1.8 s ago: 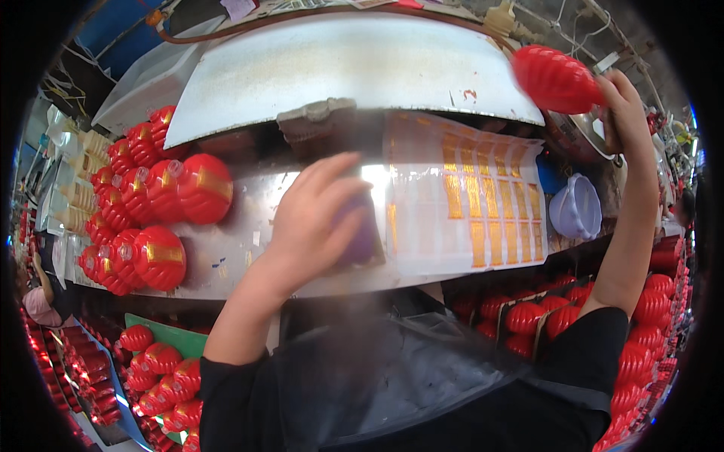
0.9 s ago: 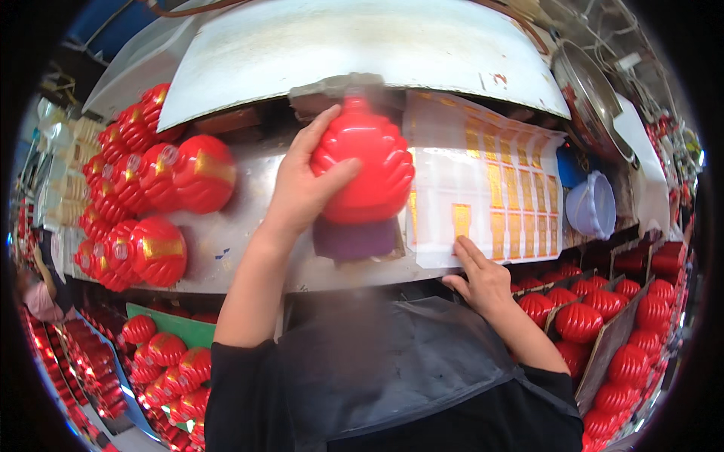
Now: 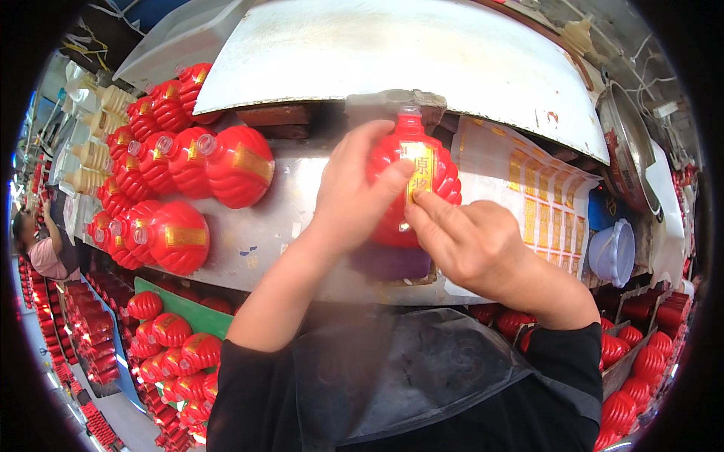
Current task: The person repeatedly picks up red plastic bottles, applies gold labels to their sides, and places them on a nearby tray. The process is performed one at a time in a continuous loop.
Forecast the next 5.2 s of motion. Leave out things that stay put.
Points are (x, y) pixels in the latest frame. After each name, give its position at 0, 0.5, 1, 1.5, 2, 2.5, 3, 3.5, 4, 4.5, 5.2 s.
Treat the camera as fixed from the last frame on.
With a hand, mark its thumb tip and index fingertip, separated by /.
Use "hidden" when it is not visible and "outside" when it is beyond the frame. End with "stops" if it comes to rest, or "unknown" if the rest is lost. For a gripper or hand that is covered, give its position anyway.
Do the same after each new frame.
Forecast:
red ribbed plastic bottle: (412, 181) (407, 185) (409, 182) (408, 181) (404, 182) (405, 183) (409, 182) (408, 183) (413, 207) (411, 208) (404, 190)
brown flat scraper: (492, 288) (463, 242) (479, 229) (463, 249) (475, 246) (419, 155) (434, 215) (421, 124) (431, 149) (428, 160) (425, 225)
gold label with characters: (420, 173) (412, 181) (413, 181) (413, 177) (410, 178) (409, 183) (411, 179) (407, 182) (422, 219) (420, 219) (408, 188)
left hand: (408, 168)/(384, 129) (418, 209)/(380, 132) (400, 196)/(376, 136) (411, 196)/(378, 138) (410, 198)/(376, 138) (413, 201)/(376, 137) (386, 178)/(377, 136) (405, 168)/(380, 122) (425, 178)/(407, 119) (401, 145)/(403, 122) (404, 128)/(387, 110)
right hand: (435, 223)/(422, 204) (434, 200)/(424, 158) (436, 182)/(425, 133) (423, 212)/(427, 137) (433, 201)/(427, 143) (440, 152)/(424, 126) (445, 230)/(440, 227) (427, 121)/(420, 94) (447, 143)/(438, 115) (440, 164)/(443, 137) (436, 254)/(433, 245)

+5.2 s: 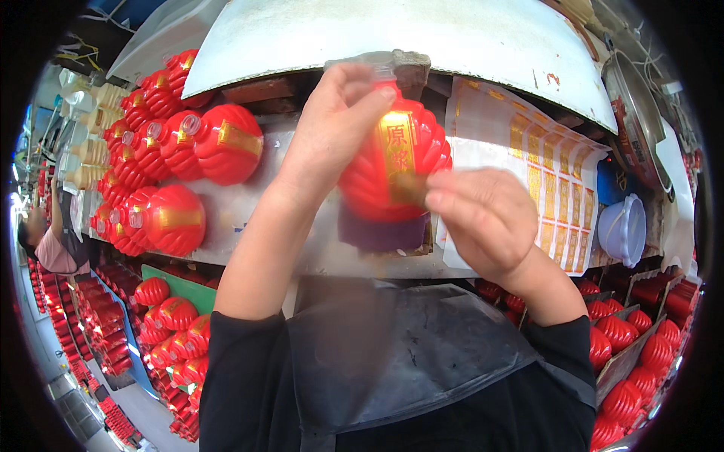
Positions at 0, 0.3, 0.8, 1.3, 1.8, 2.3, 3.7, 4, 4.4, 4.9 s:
red ribbed plastic bottle: (394, 156) (393, 156) (396, 171) (300, 204) (225, 219) (203, 227) stops
red ribbed plastic bottle: hidden hidden hidden hidden hidden (657, 360) (653, 349) (680, 169) (635, 129) (634, 117)
brown flat scraper: (412, 190) (408, 195) (438, 171) (343, 176) (407, 223) (638, 388) hidden (685, 228) hidden hidden
gold label with characters: (398, 154) (399, 158) (418, 188) (323, 212) (241, 226) (216, 227) stops
left hand: (387, 90)/(372, 75) (375, 86)/(378, 75) (382, 119)/(381, 99) (242, 184)/(246, 162) (192, 215)/(186, 203) (158, 208)/(145, 202) (187, 160)/(187, 136) (272, 190)/(273, 177) (280, 190)/(282, 176) (314, 194)/(317, 181)
right hand: (425, 222)/(420, 211) (425, 198)/(415, 182) (444, 153)/(451, 120) (341, 182)/(333, 156) (418, 206)/(404, 194) unknown

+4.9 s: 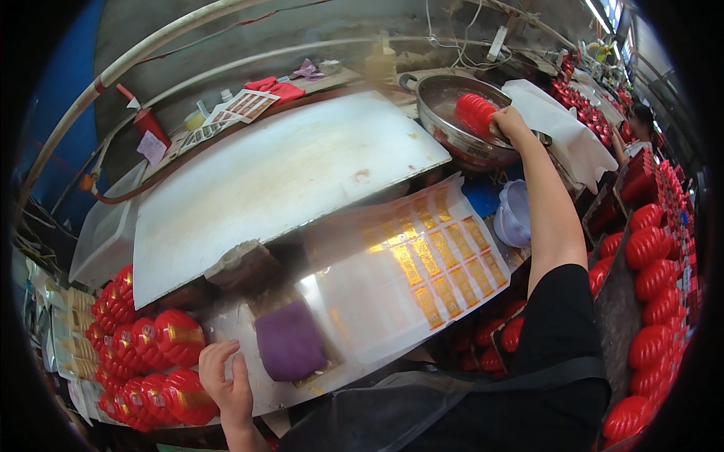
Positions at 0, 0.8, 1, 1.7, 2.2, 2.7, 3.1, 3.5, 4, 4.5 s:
red ribbed plastic bottle: (477, 115) (318, 277) (286, 311) (281, 300) (276, 301) (283, 301) (280, 306) stops
brown flat scraper: hidden (388, 264) (364, 278) (372, 298) (380, 315) (343, 321) (314, 324) (324, 319) (325, 332) (330, 324)
gold label with characters: hidden hidden hidden (388, 319) (329, 290) (269, 304) stops
left hand: (239, 357)/(236, 349) (317, 341)/(306, 304) (288, 326)/(251, 285) (297, 346)/(234, 301) (267, 327)/(225, 291) (261, 294)/(235, 274) (278, 324)/(244, 285) (266, 320)/(237, 283) (269, 318)/(237, 283) (252, 314)/(233, 281)
right hand: (490, 119)/(492, 127) (317, 236)/(328, 232) (322, 256)/(321, 246) (405, 357)/(395, 338) (331, 284)/(326, 288) (306, 337)/(288, 328) (282, 301)/(261, 281) (279, 307)/(259, 272) (282, 323)/(257, 272) (281, 298)/(259, 268)

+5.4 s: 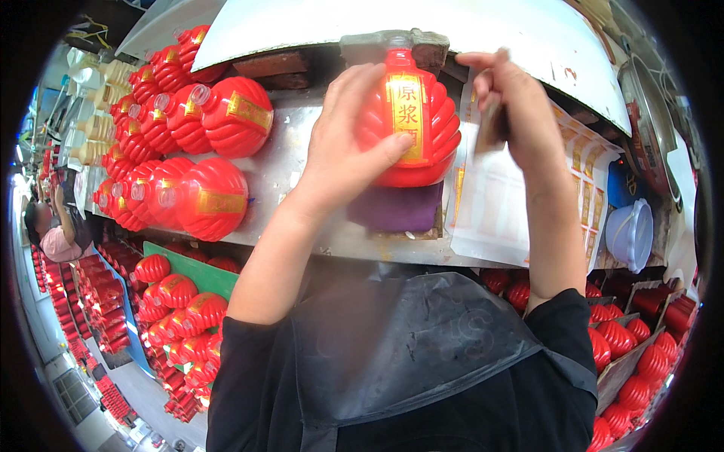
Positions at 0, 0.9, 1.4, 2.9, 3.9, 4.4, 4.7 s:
red ribbed plastic bottle: (407, 124) (406, 124) (411, 135) (401, 144) (406, 132) (407, 149) (410, 144)
brown flat scraper: (491, 127) (408, 146) (415, 50) (432, 111) (386, 199) (465, 135) (515, 174)
gold label with characters: (406, 119) (410, 112) (414, 131) (413, 163) (411, 137) (422, 162) (429, 145)
left hand: (409, 141)/(379, 70) (361, 103)/(387, 68) (410, 117)/(377, 54) (379, 75)/(390, 61) (384, 71)/(377, 54) (415, 96)/(411, 68) (419, 92)/(400, 74)
right hand: (468, 57)/(446, 55) (427, 136)/(416, 109) (418, 44)/(410, 23) (441, 104)/(444, 73) (416, 199)/(406, 182) (470, 127)/(476, 101) (431, 193)/(418, 179)

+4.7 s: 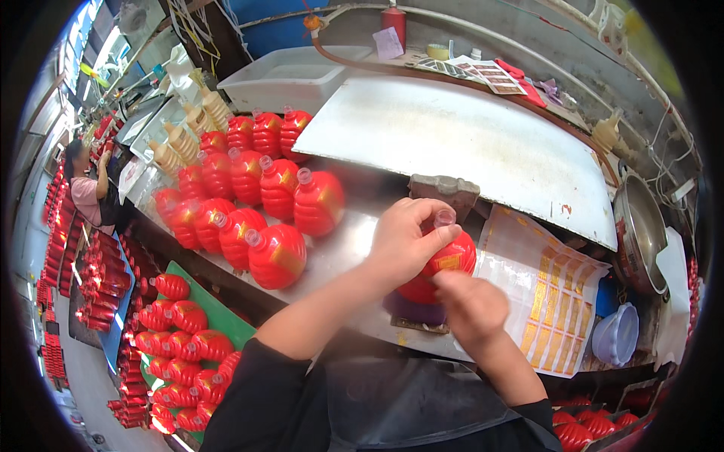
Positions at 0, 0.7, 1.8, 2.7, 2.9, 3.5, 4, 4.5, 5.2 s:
red ribbed plastic bottle: (439, 260) (338, 71) (349, 71) (361, 77) stops
red ribbed plastic bottle: hidden hidden hidden (665, 242) (646, 230) (634, 237) (657, 224) (471, 264) (430, 235)
brown flat scraper: (508, 284) (554, 335) hidden (671, 286) (654, 254) (639, 265) (665, 257) (530, 282) hidden
gold label with characters: (452, 262) (338, 78) (356, 69) (371, 66) stops
left hand: (455, 224)/(446, 209) (339, 37)/(330, 37) (330, 23)/(334, 18) (380, 254)/(400, 242) (393, 287)/(410, 272) (407, 276)/(417, 262) (414, 300)/(428, 277) (458, 288)/(482, 249) (419, 206)/(422, 193)
right hand: (449, 290)/(444, 277) (566, 321)/(557, 317) unknown

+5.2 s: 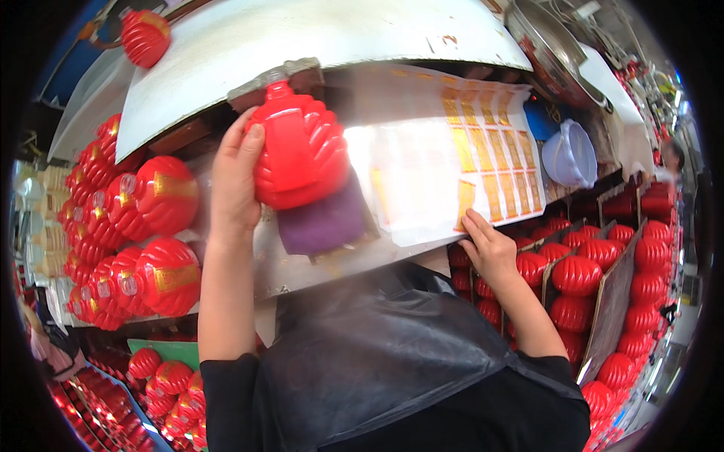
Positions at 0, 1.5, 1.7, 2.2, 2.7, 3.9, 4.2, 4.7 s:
brown flat scraper: hidden (351, 183) (354, 181) (379, 208) stops
gold label with characters: (465, 205) (298, 149) (300, 147) stops
left hand: (259, 125)/(260, 108) (317, 179)/(259, 126) (318, 177)/(259, 126) (273, 161)/(257, 127) (288, 162)/(266, 123) (278, 150)/(262, 119) (299, 155)/(266, 122) (299, 157)/(262, 120)
right hand: (465, 242)/(466, 223) (313, 143)/(294, 112) (310, 142)/(291, 105) (332, 142)/(337, 100) (328, 159)/(339, 107) (322, 161)/(332, 100) stops

